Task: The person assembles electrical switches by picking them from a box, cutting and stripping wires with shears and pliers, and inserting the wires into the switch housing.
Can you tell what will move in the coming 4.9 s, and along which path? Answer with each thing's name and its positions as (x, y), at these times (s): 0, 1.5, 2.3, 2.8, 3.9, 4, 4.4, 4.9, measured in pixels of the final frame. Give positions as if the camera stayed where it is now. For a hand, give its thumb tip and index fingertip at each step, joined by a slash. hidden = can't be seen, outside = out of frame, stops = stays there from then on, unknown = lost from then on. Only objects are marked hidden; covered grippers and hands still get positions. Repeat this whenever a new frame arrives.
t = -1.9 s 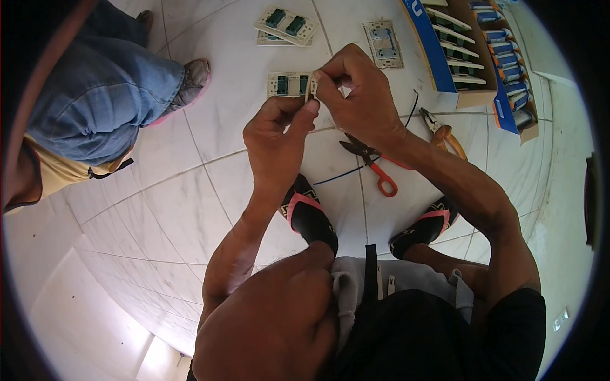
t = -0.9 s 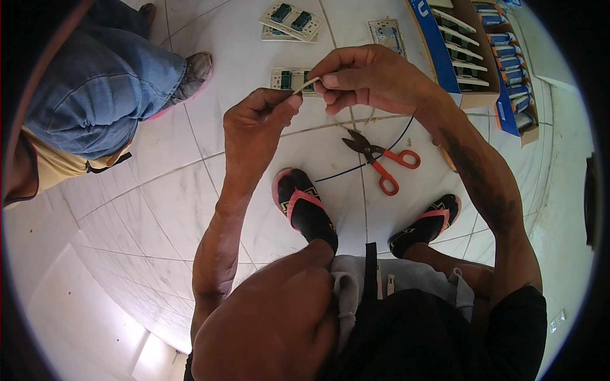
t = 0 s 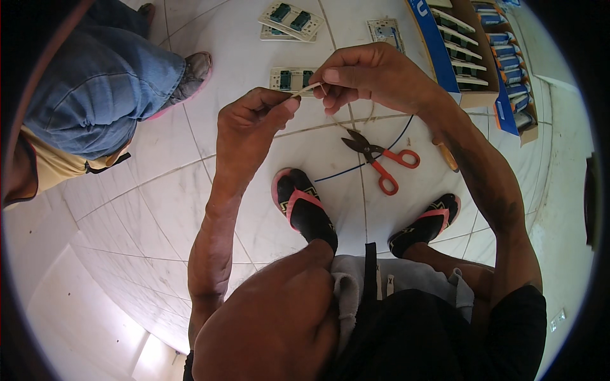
short white wire: (308, 89) (316, 98) (304, 91) (307, 93) (298, 91) (303, 90) (329, 95) (328, 109)
left hand: (294, 104)/(293, 103) (295, 112)/(294, 103) (288, 101)/(286, 91) (298, 110)/(295, 104) (286, 107)/(283, 98) (291, 108)/(286, 99) (321, 103)/(317, 94) (323, 114)/(320, 107)
right hand: (327, 77)/(314, 83) (343, 89)/(346, 84) (326, 95)/(325, 92) (324, 92)/(328, 90) (318, 91)/(320, 96) (320, 91)/(323, 96) (340, 103)/(340, 97) (384, 174)/(390, 140)

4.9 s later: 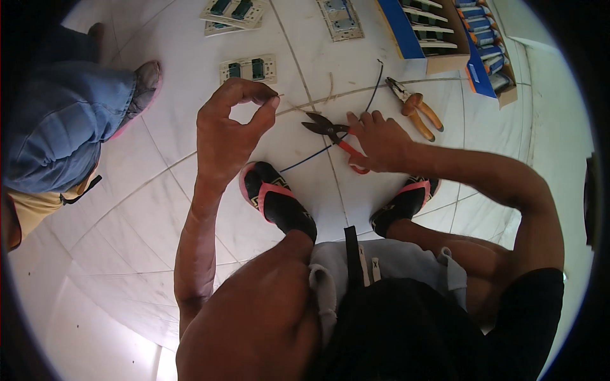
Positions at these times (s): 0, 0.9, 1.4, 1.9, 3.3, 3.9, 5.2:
short white wire: (278, 95) (286, 87) (291, 87) (305, 104) (285, 120) (291, 126) hidden
orange-handled pliers: (411, 103) (418, 98) (423, 109) (407, 122) (387, 119) (374, 105) (349, 89)
left hand: (273, 102)/(269, 95) (280, 98)/(277, 88) (286, 97)/(280, 84) (296, 112)/(295, 99) (287, 109)/(290, 105) (287, 103)/(293, 108) (264, 102)/(261, 91)
right hand: (355, 153)/(357, 117) (430, 129)/(430, 104) (457, 138)/(439, 126) (460, 156)/(435, 140) (431, 143)/(422, 127) (419, 125)/(417, 112) (353, 102)/(353, 95)

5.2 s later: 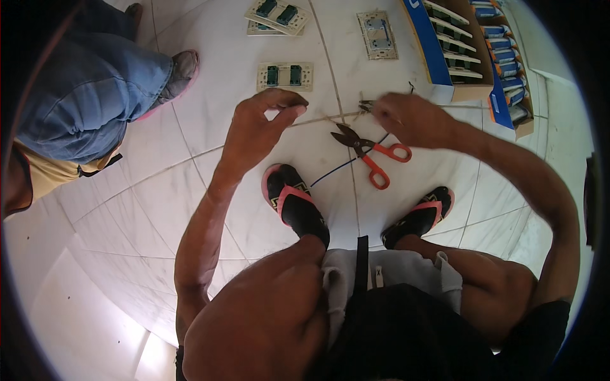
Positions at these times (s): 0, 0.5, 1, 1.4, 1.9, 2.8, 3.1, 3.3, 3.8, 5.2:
short white wire: hidden (285, 56) (278, 61) (281, 63) (280, 65) (280, 67) (281, 68) (279, 68) (284, 74) (281, 86)
orange-handled pliers: (376, 107) (394, 113) stops
white switch plate with two green modules: (285, 75) (285, 75) (285, 75) (285, 75) (285, 75) (285, 75) (285, 75) (285, 75) (284, 87) (282, 94)
left hand: (297, 110)/(294, 98) (283, 62)/(273, 36) (268, 61)/(271, 53) (269, 64)/(272, 55) (267, 67)/(271, 58) (267, 69)/(269, 60) (269, 70)/(269, 61) (267, 71)/(268, 62) (270, 74)/(271, 66) (276, 92)/(260, 78)
right hand: (378, 120)/(378, 112) (288, 56)/(291, 49) (288, 62)/(287, 57) (290, 62)/(290, 57) (291, 63)/(288, 60) (292, 66)/(290, 63) (294, 67)/(291, 62) (295, 68)/(293, 65) (296, 77)/(298, 74) (300, 93)/(293, 82)

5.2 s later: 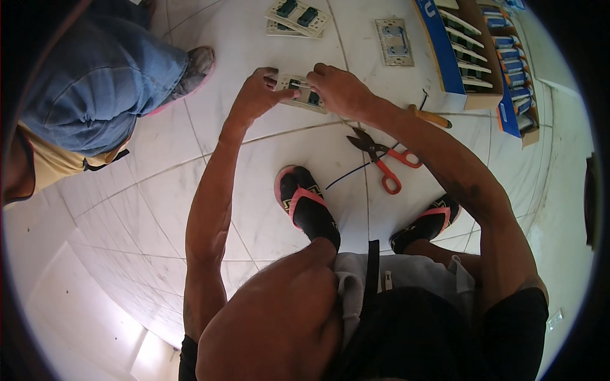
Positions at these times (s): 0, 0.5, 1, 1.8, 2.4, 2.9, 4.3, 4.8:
short white wire: (301, 86) (308, 92) (312, 94) (322, 102) (325, 109) (317, 103) (319, 91) (317, 95)
white switch plate with two green modules: (302, 93) (303, 99) (296, 79) (307, 76) (317, 81) (312, 76) stops
left hand: (296, 91)/(279, 77) (306, 111)/(286, 87) (302, 105)/(277, 64) (306, 116)/(279, 58) (313, 128)/(286, 61) (308, 119)/(268, 54) (302, 104)/(277, 51) (296, 106)/(280, 56)
right hand: (320, 93)/(314, 82) (332, 110)/(320, 98) (346, 99)/(335, 85) (334, 103)/(322, 37) (341, 106)/(330, 55) (341, 97)/(333, 50) (344, 90)/(336, 52) (336, 96)/(331, 51)

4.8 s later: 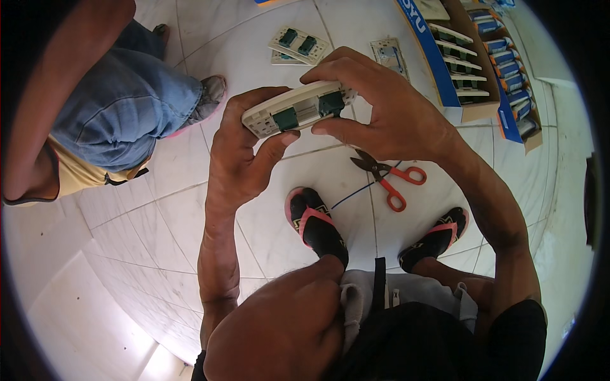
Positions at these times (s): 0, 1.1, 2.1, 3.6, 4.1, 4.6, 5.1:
short white wire: (308, 124) (312, 95) (315, 96) (311, 93) (308, 98) (308, 102) (312, 96)
left hand: (292, 134)/(275, 91) (297, 101)/(294, 86) (295, 92)/(296, 86) (300, 100)/(284, 86) (293, 100)/(287, 88) (287, 101)/(289, 86) (299, 101)/(295, 82)
right hand: (324, 124)/(317, 84) (334, 99)/(322, 85) (322, 105)/(324, 85) (320, 97)/(325, 78) (322, 98)/(323, 84) (326, 96)/(324, 83) (328, 88)/(323, 85)

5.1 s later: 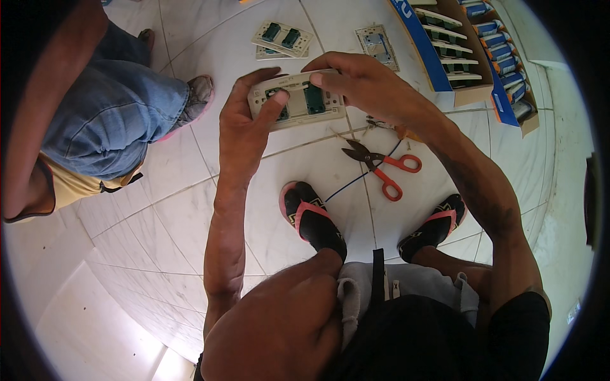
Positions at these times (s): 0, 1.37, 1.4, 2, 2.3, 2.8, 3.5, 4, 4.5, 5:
short white wire: (296, 89) (299, 93) (300, 93) (300, 92) (302, 94) (302, 96) (304, 99) (332, 109) hidden hidden
white switch plate with two green modules: (297, 99) (300, 102) (301, 102) (302, 99) (303, 100) (302, 102) (302, 99) (330, 102) (474, 21) (485, 34)
left hand: (283, 95)/(279, 75) (285, 93)/(272, 81) (286, 93)/(273, 81) (288, 94)/(277, 79) (290, 95)/(277, 80) (290, 96)/(276, 78) (287, 100)/(276, 74) (321, 108)/(303, 69) (352, 106)/(343, 65) outside
right hand: (312, 79)/(307, 77) (309, 93)/(315, 79) (310, 93)/(316, 80) (311, 93)/(316, 80) (312, 94)/(314, 83) (315, 94)/(311, 83) (320, 99)/(311, 81) (350, 114)/(344, 88) (472, 7)/outside (490, 20)/(482, 13)

